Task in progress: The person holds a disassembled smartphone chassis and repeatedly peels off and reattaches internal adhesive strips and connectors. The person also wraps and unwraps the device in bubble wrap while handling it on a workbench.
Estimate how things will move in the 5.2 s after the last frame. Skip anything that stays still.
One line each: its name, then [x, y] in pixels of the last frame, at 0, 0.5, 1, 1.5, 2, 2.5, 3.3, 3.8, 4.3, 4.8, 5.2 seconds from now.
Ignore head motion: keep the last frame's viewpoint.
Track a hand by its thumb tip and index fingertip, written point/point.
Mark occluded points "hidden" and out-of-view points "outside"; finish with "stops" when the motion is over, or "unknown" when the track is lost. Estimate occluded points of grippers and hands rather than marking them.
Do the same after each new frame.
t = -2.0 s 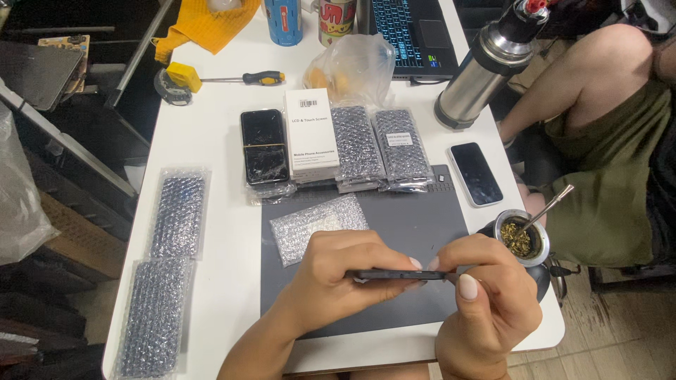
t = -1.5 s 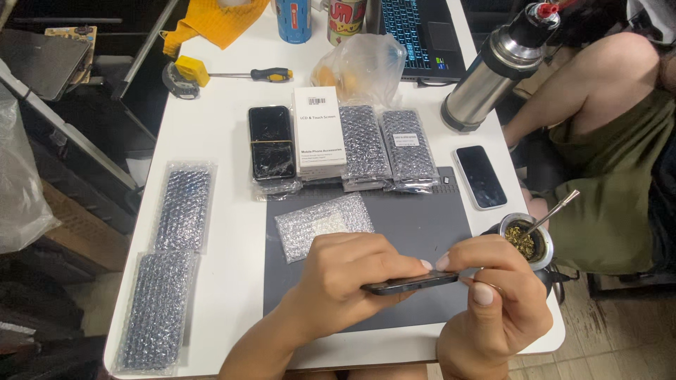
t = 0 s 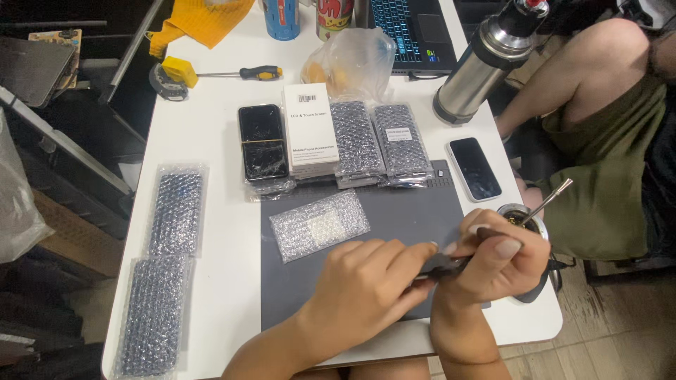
black smartphone chassis with metal interior: [441, 266] [437, 252] [437, 257] [454, 276] [439, 273] [433, 273] [432, 263] [421, 255] [355, 242] [376, 262] [383, 265]
thin metal pry pick: [488, 234] [537, 195] [532, 204] [551, 257] [508, 217] [493, 198] [430, 164] [424, 165] [430, 215] [439, 294] [451, 280]
left hand: [432, 278]/[428, 252] [409, 262]/[392, 241] [409, 265]/[393, 262] [394, 280]/[394, 271] [424, 291]/[406, 272] [449, 309]/[439, 254] [451, 331]/[440, 230] [437, 297]/[421, 205] [324, 207]/[350, 213] [359, 245]/[365, 246] [373, 260]/[375, 252]
right hand: [511, 244]/[489, 233] [562, 198]/[524, 203] [557, 202]/[524, 218] [587, 259]/[546, 265] [516, 208]/[501, 232] [498, 184]/[489, 217] [428, 153]/[440, 189] [413, 162]/[425, 192] [384, 216]/[392, 237] [456, 285]/[437, 302] [456, 280]/[449, 285]

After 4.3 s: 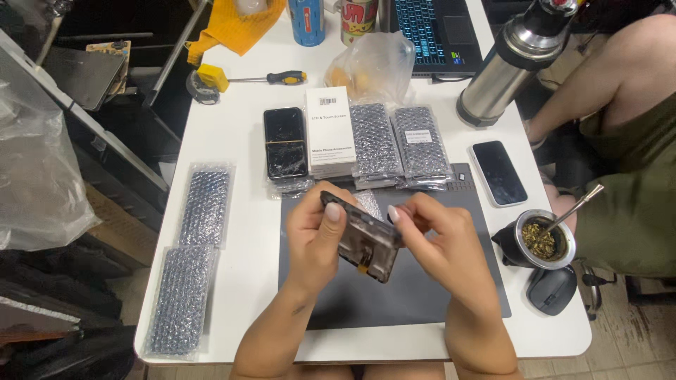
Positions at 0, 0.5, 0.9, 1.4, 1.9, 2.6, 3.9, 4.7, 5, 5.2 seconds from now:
black smartphone chassis with metal interior: [364, 234] [380, 251] [386, 254] [396, 276] [392, 282] [405, 296] [422, 235] [415, 223] stops
thin metal pry pick: [438, 210] [440, 284] [453, 271] [505, 283] [496, 320] [466, 262] [468, 174] [474, 178] [467, 174] [469, 175]
left hand: [333, 199]/[359, 207] [363, 233]/[372, 237] [375, 247]/[381, 243] [396, 300]/[387, 264] [401, 336]/[393, 285] [387, 236]/[397, 256] [399, 191]/[455, 215] [390, 202]/[442, 203] stops
right hand: [395, 211]/[402, 232] [455, 275]/[440, 292] [456, 270]/[452, 276] [524, 276]/[519, 291] [496, 321]/[483, 312] [447, 261]/[456, 278] [476, 165]/[468, 190] [483, 166]/[469, 182] stops

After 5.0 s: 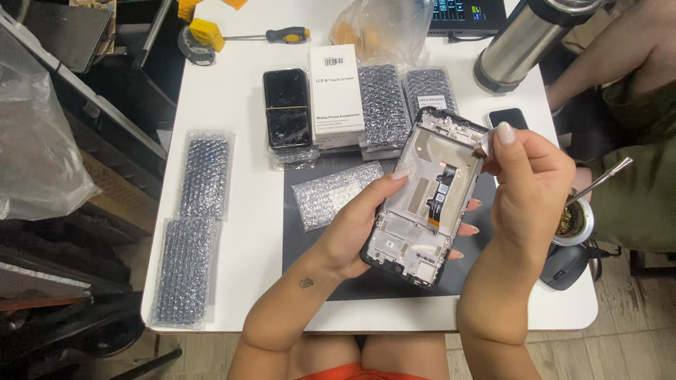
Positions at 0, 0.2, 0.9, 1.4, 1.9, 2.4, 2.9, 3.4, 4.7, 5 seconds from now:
black smartphone chassis with metal interior: [427, 196] [427, 196] [437, 157] [436, 180] [425, 171] [421, 165] [419, 154] [416, 146] [402, 206] [405, 210]
thin metal pry pick: [490, 142] [492, 144] [532, 161] [509, 245] [433, 239] [421, 221] [413, 203] [470, 218] [443, 232] [429, 222]
left hand: [405, 173]/[461, 175] [403, 173]/[460, 175] [390, 200]/[389, 128] [394, 219]/[399, 157] [397, 220]/[399, 166] [397, 221]/[396, 167] [396, 212]/[391, 171] [389, 218]/[383, 174] [400, 208]/[384, 167] [402, 191]/[389, 152]
right hand: [502, 129]/[485, 150] [506, 131]/[488, 150] [550, 147]/[528, 175] [508, 242]/[508, 248] [438, 233]/[434, 246] [425, 219]/[430, 242] [418, 207]/[428, 239] [463, 216]/[459, 229] [433, 228]/[435, 234] [417, 223]/[430, 236]

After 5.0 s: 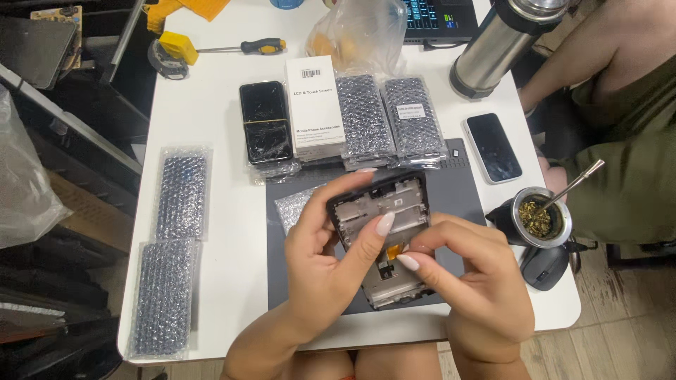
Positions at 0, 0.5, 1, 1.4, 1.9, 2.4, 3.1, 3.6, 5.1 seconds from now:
black smartphone chassis with metal interior: [389, 241] [416, 224] [413, 234] [423, 242] [433, 221] [449, 211] [431, 220] [403, 227] [396, 213]
thin metal pry pick: [414, 251] [451, 231] [469, 233] [454, 239] [433, 236] [431, 241] [429, 249] [421, 281] [376, 249]
left hand: [384, 222]/[369, 180] [413, 245]/[409, 203] [403, 238]/[414, 217] [411, 253]/[413, 244] [416, 248]/[423, 209] [415, 249]/[434, 211] [345, 222]/[428, 210] [307, 221]/[404, 194] [357, 229]/[427, 189]
right hand: [402, 253]/[416, 266] [435, 232]/[442, 238] [458, 219]/[461, 216] [458, 229]/[457, 229] [453, 231]/[435, 243] [451, 233]/[439, 243] [422, 249]/[423, 240] [412, 275]/[423, 275] [388, 247]/[389, 259]

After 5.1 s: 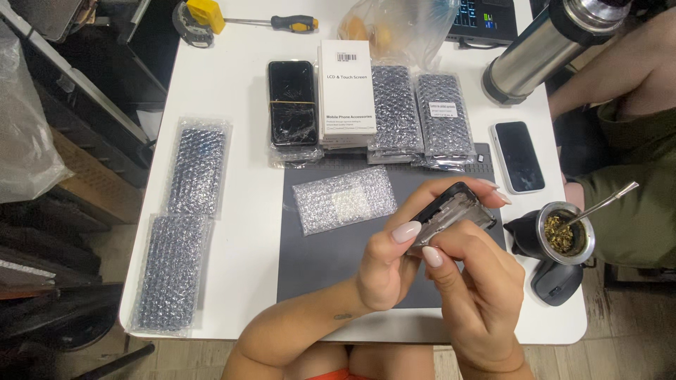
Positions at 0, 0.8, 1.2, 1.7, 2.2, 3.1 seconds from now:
left hand: [414, 229]/[483, 194] [408, 225]/[481, 195] [410, 220]/[484, 198] [410, 211]/[485, 195] [414, 216]/[487, 199] [413, 216]/[482, 193]
right hand: [434, 250]/[431, 263] [430, 249]/[425, 264] [426, 253]/[421, 261] [431, 252]/[425, 263] [425, 252]/[420, 253] [429, 247]/[428, 260]

